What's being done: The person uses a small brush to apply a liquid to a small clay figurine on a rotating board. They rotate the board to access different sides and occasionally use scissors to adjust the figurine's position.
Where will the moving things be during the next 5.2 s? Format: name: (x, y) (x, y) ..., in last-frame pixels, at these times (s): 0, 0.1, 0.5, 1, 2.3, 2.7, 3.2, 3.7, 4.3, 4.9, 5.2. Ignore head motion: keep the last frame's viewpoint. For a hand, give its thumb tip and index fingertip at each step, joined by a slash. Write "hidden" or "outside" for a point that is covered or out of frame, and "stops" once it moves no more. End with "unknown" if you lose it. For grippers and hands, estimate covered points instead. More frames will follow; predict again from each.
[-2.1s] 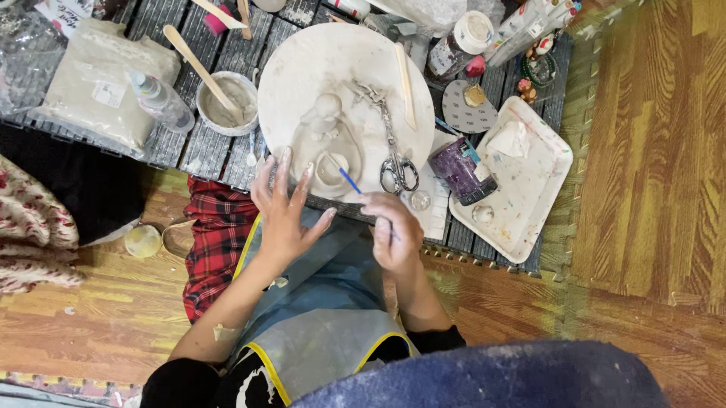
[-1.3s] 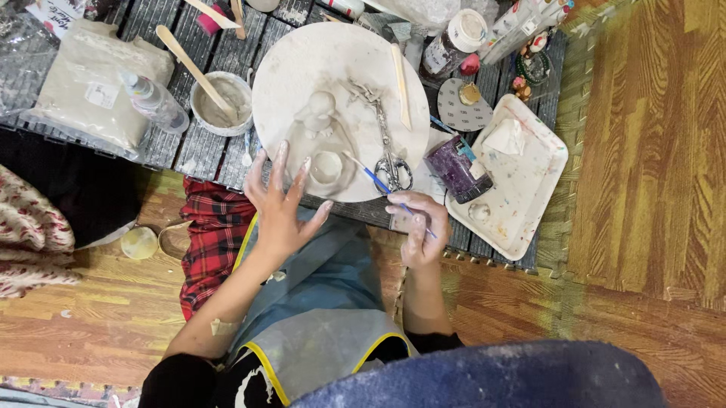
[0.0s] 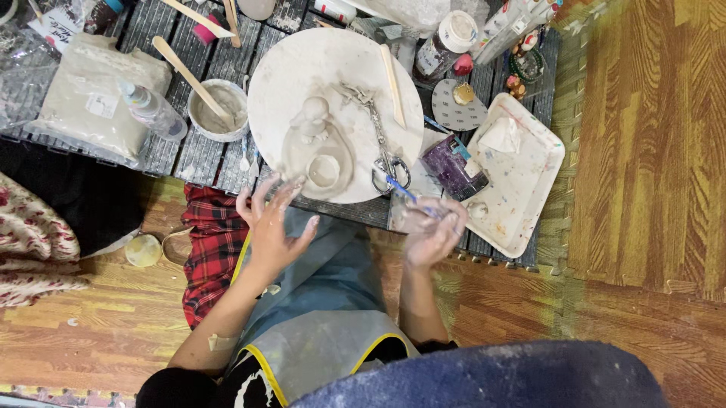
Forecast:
small blue paintbrush: (399, 188) (387, 186) (390, 135) (363, 115) (371, 121) stops
small round metal cup: hidden hidden hidden hidden (397, 177) (296, 134) (289, 142) (291, 146) (300, 159) (315, 167) (312, 164)
left hand: (316, 217)/(300, 186) (318, 219)/(303, 187) (281, 211)/(272, 193) (236, 209)/(217, 188) (286, 199)/(276, 175) (290, 208)/(276, 182) (295, 214)/(279, 188) (298, 215)/(282, 189) (307, 227)/(301, 200) (306, 227)/(305, 208) (309, 219)/(290, 187)
right hand: (450, 214)/(438, 202) (439, 209)/(428, 197) (400, 187)/(394, 166) (374, 161)/(372, 143) (399, 194)/(402, 188) (315, 156)/(304, 141) (314, 162)/(298, 148) (311, 170)/(292, 148) (328, 158)/(316, 142) (338, 174)/(333, 161) (333, 181)/(325, 168)

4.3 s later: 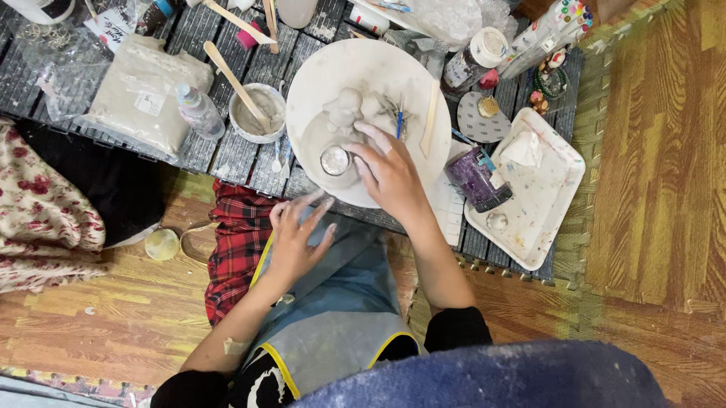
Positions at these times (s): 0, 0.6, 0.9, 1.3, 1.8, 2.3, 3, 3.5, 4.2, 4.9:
small round metal cup: (335, 161) (349, 170) (346, 166) (348, 158) (418, 158) (423, 158) (423, 158) (423, 158) (433, 151) (420, 55)
left hand: (333, 228)/(329, 201) (332, 227)/(333, 209) (335, 220)/(321, 188) (344, 216)/(322, 178) (346, 210)/(317, 168) (345, 203)/(314, 154) (353, 194)/(323, 137) (333, 192)/(293, 140) (330, 202)/(298, 160) (327, 201)/(300, 166)
right hand: (359, 162)/(349, 146) (368, 178)/(364, 165) (362, 185)/(356, 171) (360, 178)/(358, 168) (417, 170)/(417, 156) (359, 192)/(360, 152) (363, 196)/(365, 159) (414, 190)/(432, 160) (423, 173)/(428, 158) (405, 78)/(410, 55)

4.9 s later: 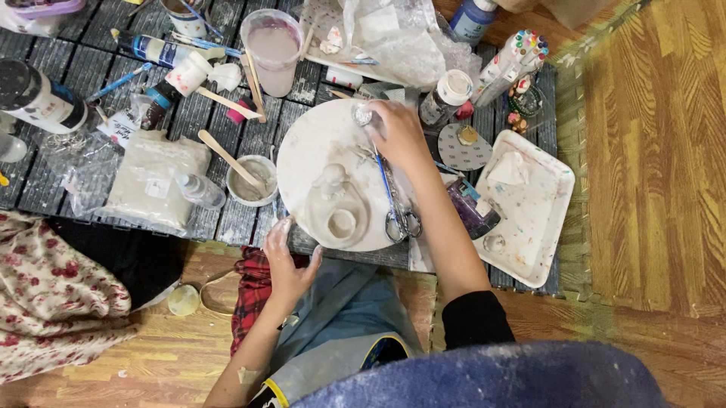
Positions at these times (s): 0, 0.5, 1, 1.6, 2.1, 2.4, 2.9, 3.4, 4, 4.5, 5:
small blue paintbrush: (382, 172) (386, 160) (387, 148) (271, 139) stops
small round metal cup: (363, 113) (375, 122) stops
bunch of clay scraps: (366, 153) (366, 153) (366, 153) (367, 151) (367, 148) (370, 143) (359, 149) (369, 137) (358, 141) (389, 193) (388, 212)
left hand: (319, 248)/(288, 220) (316, 251)/(289, 221) (293, 254)/(267, 229) (283, 262)/(264, 238) (294, 237)/(286, 212) (297, 238)/(285, 213) (303, 238)/(289, 216) (312, 246)/(292, 218) (314, 252)/(292, 221) (291, 232)/(264, 202) (314, 242)/(285, 209)
right hand: (369, 126)/(368, 107) (387, 166)/(394, 145) (384, 153)/(388, 135) (292, 103)/(292, 80) (372, 155)/(358, 145) (376, 144)/(363, 136) (367, 150)/(351, 139) (365, 144)/(356, 134) (353, 148)/(351, 136) (397, 170)/(385, 168) (398, 178)/(395, 203)

